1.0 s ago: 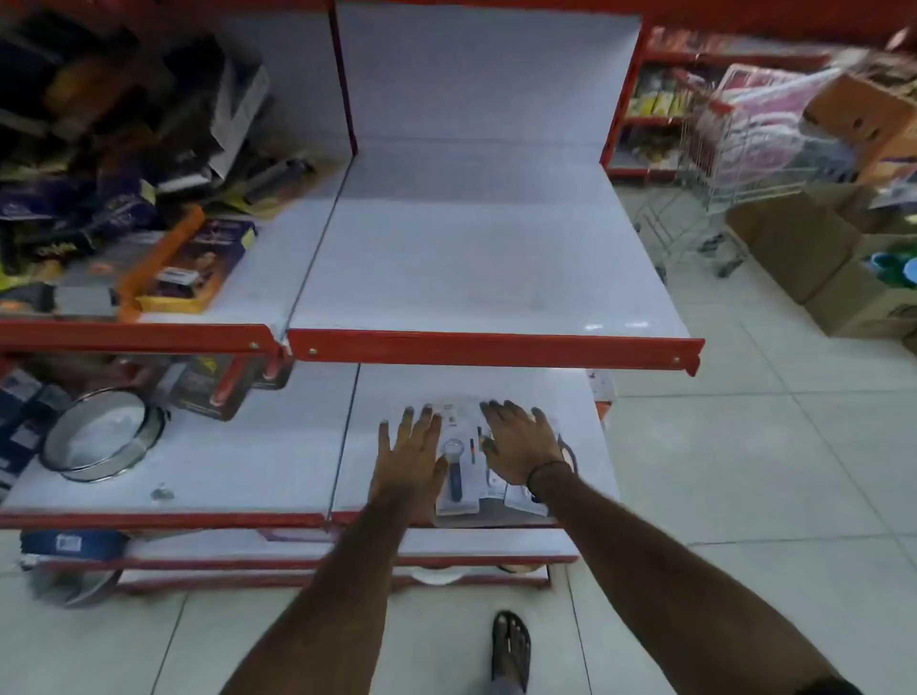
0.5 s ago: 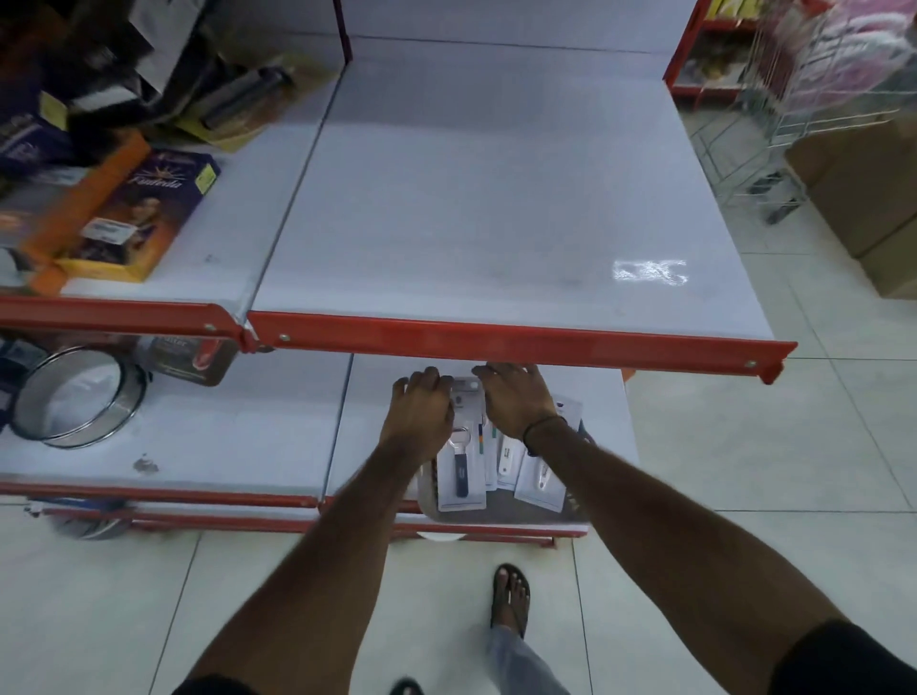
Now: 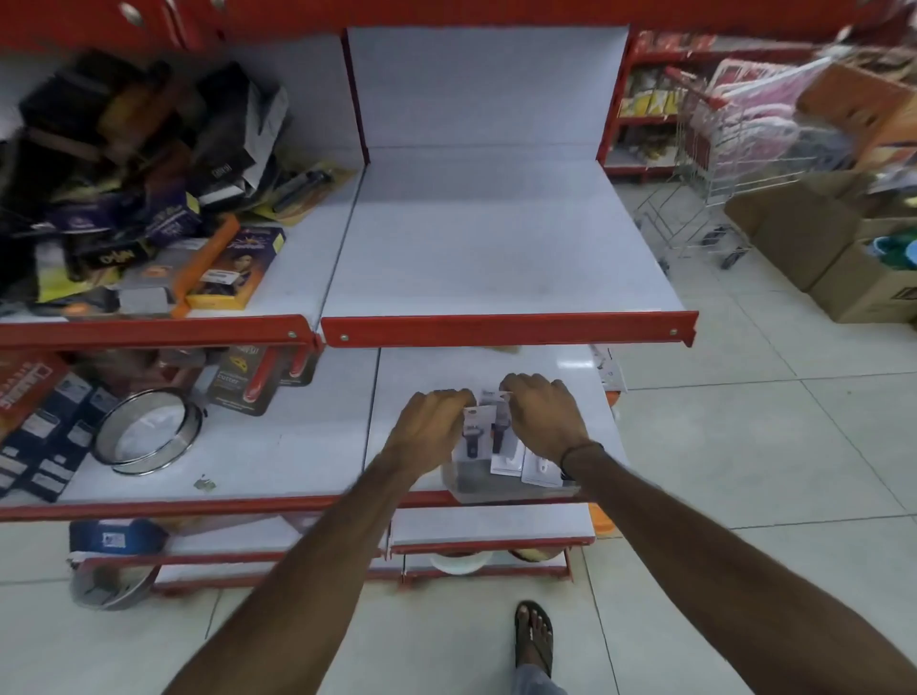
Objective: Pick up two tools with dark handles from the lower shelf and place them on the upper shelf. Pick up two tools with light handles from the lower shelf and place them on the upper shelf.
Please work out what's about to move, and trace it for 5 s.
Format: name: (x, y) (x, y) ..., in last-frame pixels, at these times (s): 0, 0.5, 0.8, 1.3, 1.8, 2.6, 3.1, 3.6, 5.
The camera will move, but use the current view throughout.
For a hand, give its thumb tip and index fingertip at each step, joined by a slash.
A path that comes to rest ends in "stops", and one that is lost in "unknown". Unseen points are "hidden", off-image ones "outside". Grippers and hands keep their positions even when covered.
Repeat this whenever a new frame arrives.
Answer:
packaged dark-handled bottle opener: (473, 436) (423, 332) (399, 245) (414, 277) (417, 289) stops
packaged dark-handled bottle opener: (499, 426) (528, 338) (494, 244) (473, 278) (472, 284) stops
packaged white-handled bottle opener: (507, 457) (507, 457) (507, 457) (507, 457) (507, 457) (507, 457) (512, 432) (513, 412) (519, 288)
packaged white-handled bottle opener: (543, 464) (543, 464) (543, 464) (543, 464) (543, 464) (543, 464) (551, 428) (566, 414) (592, 246)
left hand: (460, 414)/(468, 408) (398, 245)/(420, 230) (377, 163)/(394, 157) (400, 225)/(409, 217) (404, 256)/(405, 240) (523, 427)/(514, 393) (509, 406)/(511, 383) (500, 393)/(513, 365) (510, 247)/(519, 240)
right hand: (516, 402)/(506, 388) (547, 253)/(534, 251) (510, 154)/(500, 159) (481, 217)/(471, 216) (488, 237)/(480, 230) (551, 414)/(563, 382) (561, 394)/(556, 382) (569, 387)/(559, 371) (571, 244)/(564, 237)

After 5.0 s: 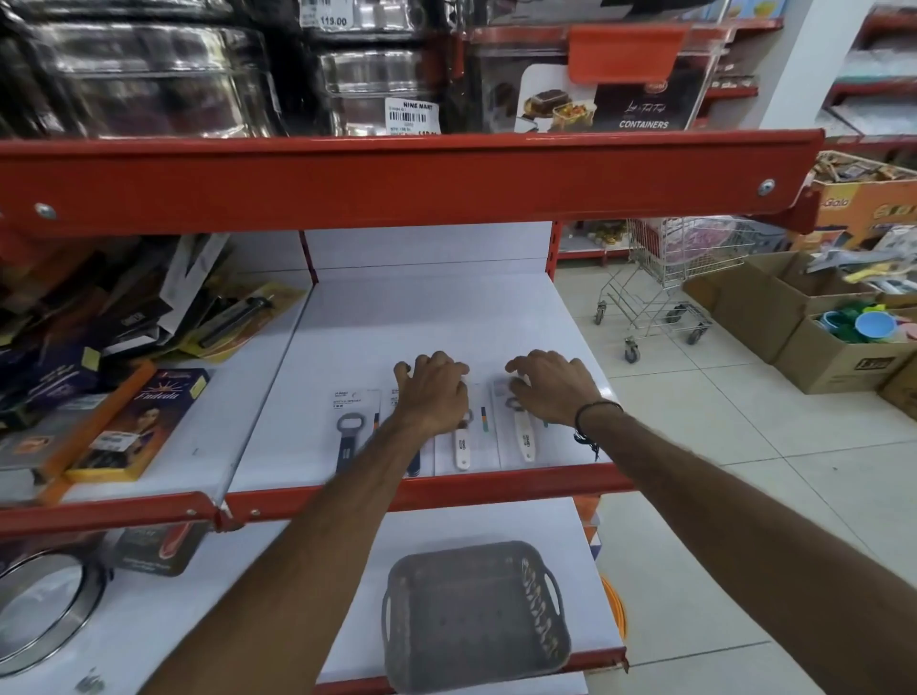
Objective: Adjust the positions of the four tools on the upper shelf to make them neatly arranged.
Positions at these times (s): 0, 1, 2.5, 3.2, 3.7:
packaged dark-handled bottle opener: (348, 434) (333, 447) (269, 496) stops
packaged white-handled bottle opener: (463, 431) (455, 451) (458, 431) stops
packaged white-handled bottle opener: (521, 423) (489, 476) (489, 476) (512, 464) (495, 462)
left hand: (453, 383)/(464, 370) (332, 463)/(349, 413) (414, 468)/(415, 420) (466, 461)/(460, 411) (465, 462)/(461, 412)
right hand: (517, 378)/(512, 367) (398, 462)/(396, 408) (460, 464)/(451, 400) (522, 454)/(510, 394) (512, 458)/(499, 397)

